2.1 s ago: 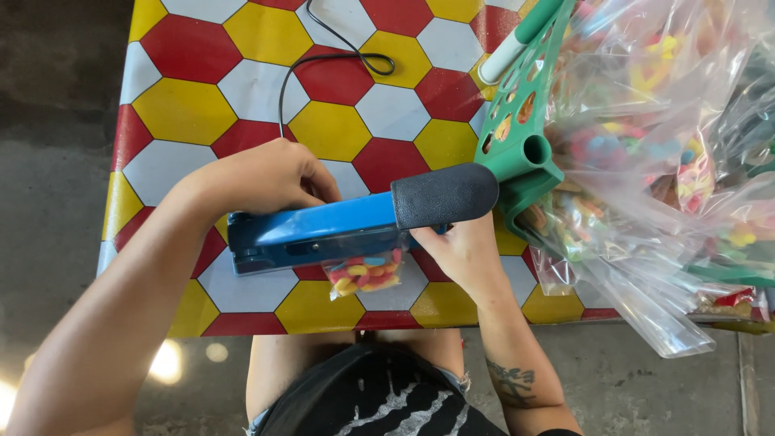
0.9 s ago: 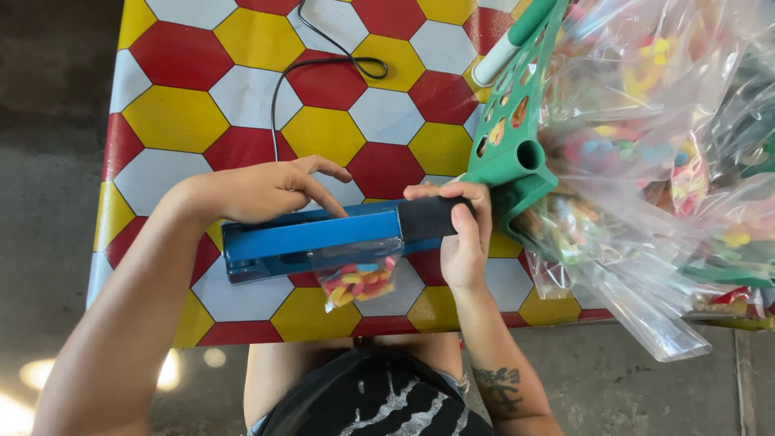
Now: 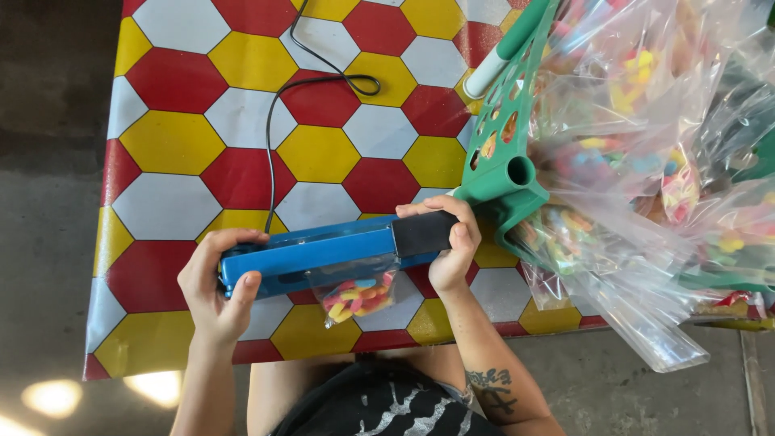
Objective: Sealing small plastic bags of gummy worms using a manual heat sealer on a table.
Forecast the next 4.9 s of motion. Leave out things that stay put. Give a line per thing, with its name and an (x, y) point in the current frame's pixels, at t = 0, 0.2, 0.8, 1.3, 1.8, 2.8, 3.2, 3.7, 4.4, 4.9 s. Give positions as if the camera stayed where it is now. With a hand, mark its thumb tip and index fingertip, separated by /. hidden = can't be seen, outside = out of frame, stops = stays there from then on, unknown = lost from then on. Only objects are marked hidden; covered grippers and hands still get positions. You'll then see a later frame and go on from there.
left hand: (260, 279)/(256, 237) (255, 274)/(256, 239) (254, 274)/(254, 239) (254, 275)/(255, 239) (255, 275)/(255, 238) (255, 276)/(255, 239) (254, 275)/(254, 240) (254, 275)/(255, 238) (277, 275)/(253, 242) (276, 278)/(255, 244)
right hand: (469, 223)/(427, 207) (470, 223)/(428, 208) (468, 223)/(429, 210) (471, 224)/(431, 211) (470, 225)/(431, 210) (473, 225)/(432, 212) (472, 225)/(431, 212) (472, 223)/(431, 211) (450, 237)/(442, 208) (321, 300)/(324, 265)

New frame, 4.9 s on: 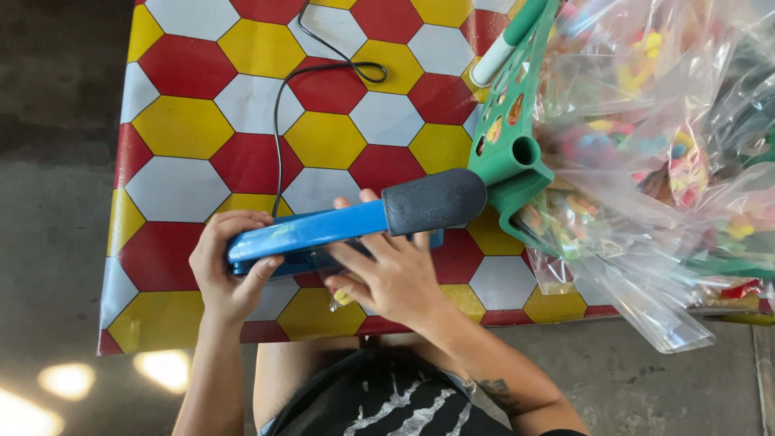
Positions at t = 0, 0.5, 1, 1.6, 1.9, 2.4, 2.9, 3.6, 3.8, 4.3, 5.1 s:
small bag of gummy worms: (345, 287) (345, 287) (345, 287) (362, 275) (362, 275) (360, 274) (376, 335) (660, 102) hidden hidden hidden
small bag of gummy worms: (687, 171) (687, 171) (687, 171) (687, 171) (687, 171) (687, 171) (687, 171) (687, 171) (687, 171) (689, 161) (675, 158)
left hand: (281, 257)/(260, 224) (284, 257)/(263, 226) (285, 259)/(263, 226) (283, 255)/(262, 228) (285, 255)/(262, 227) (283, 256)/(261, 226) (385, 338)/(350, 333) (244, 320)/(219, 319) (253, 309)/(237, 308) (270, 299)/(262, 295) (299, 299)/(289, 295)
right hand: (324, 279)/(328, 246) (378, 251)/(394, 193) (303, 282)/(322, 178) (418, 217)/(419, 227) (403, 213)/(408, 226) (401, 218)/(402, 221) (398, 353)/(397, 329) (622, 325)/(648, 184) outside (668, 140)/(680, 135) (748, 142)/(757, 137)

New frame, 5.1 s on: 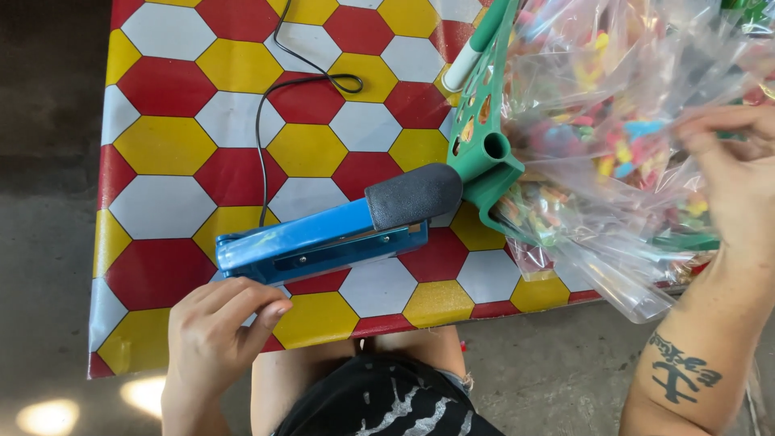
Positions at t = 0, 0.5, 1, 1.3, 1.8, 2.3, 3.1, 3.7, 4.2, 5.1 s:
small bag of gummy worms: (630, 148) (632, 139) (594, 255) (423, 279) (379, 281) (369, 263) (351, 276) (350, 278) (344, 281) (334, 285)
left hand: (290, 304)/(280, 302) (295, 302)/(286, 300) (397, 380)/(392, 264) (361, 293)/(401, 264) (329, 283)/(349, 270) (325, 284)/(299, 280) (316, 290)/(307, 277) (327, 225)/(333, 215) (334, 231)/(339, 217) (311, 242)/(323, 222)
right hand: (689, 129)/(695, 124) (646, 101)/(647, 112) (758, 237)/(774, 221) (470, 268)/(460, 271) (443, 263)/(423, 266) (425, 260)/(443, 241) (398, 265)/(391, 260) (378, 219)/(377, 218) (371, 226)/(373, 224) (366, 214)/(369, 209)

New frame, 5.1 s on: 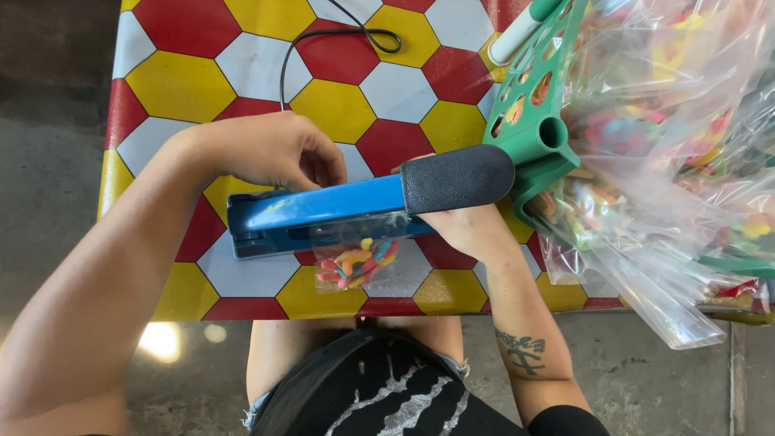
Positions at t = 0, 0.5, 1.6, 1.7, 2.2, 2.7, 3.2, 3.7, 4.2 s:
left hand: (337, 208)/(350, 189) (328, 209)/(348, 195) (269, 178)/(300, 172) (283, 213)/(291, 175) (252, 210)/(270, 196) stops
right hand: (399, 186)/(403, 181) (395, 182)/(394, 173) (480, 189)/(446, 170) (489, 190)/(445, 173) (491, 190)/(449, 172) (492, 191)/(449, 174) (492, 190)/(448, 177) stops

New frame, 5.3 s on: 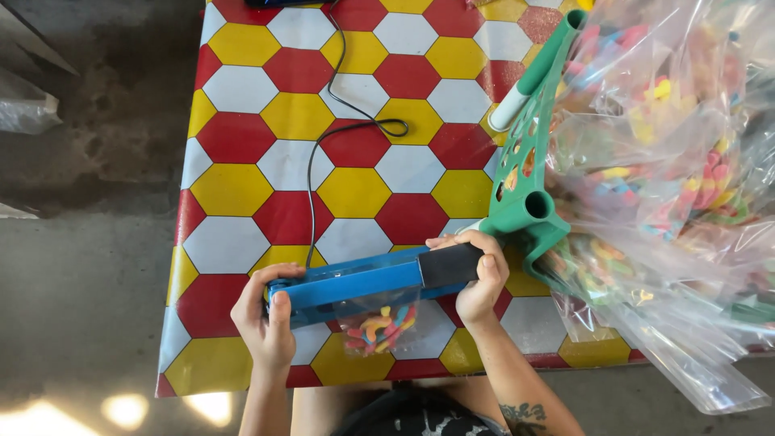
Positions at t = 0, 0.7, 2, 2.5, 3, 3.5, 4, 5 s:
small bag of gummy worms: (378, 325) (378, 325) (378, 325) (378, 325) (378, 325) (381, 329) (372, 370) hidden
left hand: (279, 295)/(294, 273) (277, 295)/(295, 278) (254, 296)/(294, 276) (262, 293)/(296, 274) (264, 294)/(297, 276) (264, 295)/(298, 277) (399, 388)/(375, 334) (283, 325)/(255, 278)
right hand: (488, 256)/(455, 242) (492, 256)/(454, 246) (449, 283)/(449, 246) (342, 330)/(342, 288) (419, 281)/(422, 252) (427, 269)/(427, 274) (409, 365)/(403, 373) (502, 338)/(492, 339)

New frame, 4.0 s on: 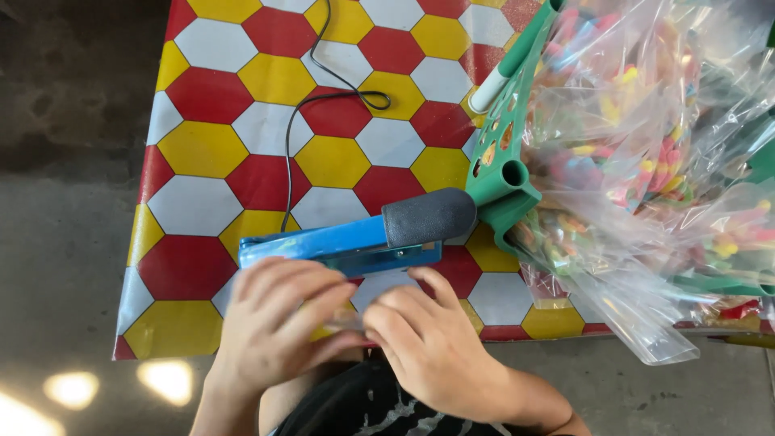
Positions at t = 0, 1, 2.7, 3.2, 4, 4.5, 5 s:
small bag of gummy worms: hidden hidden hidden hidden (429, 322) (412, 309) (425, 313)
left hand: (371, 343)/(350, 290) (256, 279)/(228, 232) (266, 268)/(252, 228) (283, 286)/(226, 227) (439, 326)/(410, 262) (431, 317)/(420, 293) (432, 330)/(422, 298)
right hand: (381, 322)/(376, 328) (471, 302)/(461, 304) (660, 55)/(708, 62) unknown

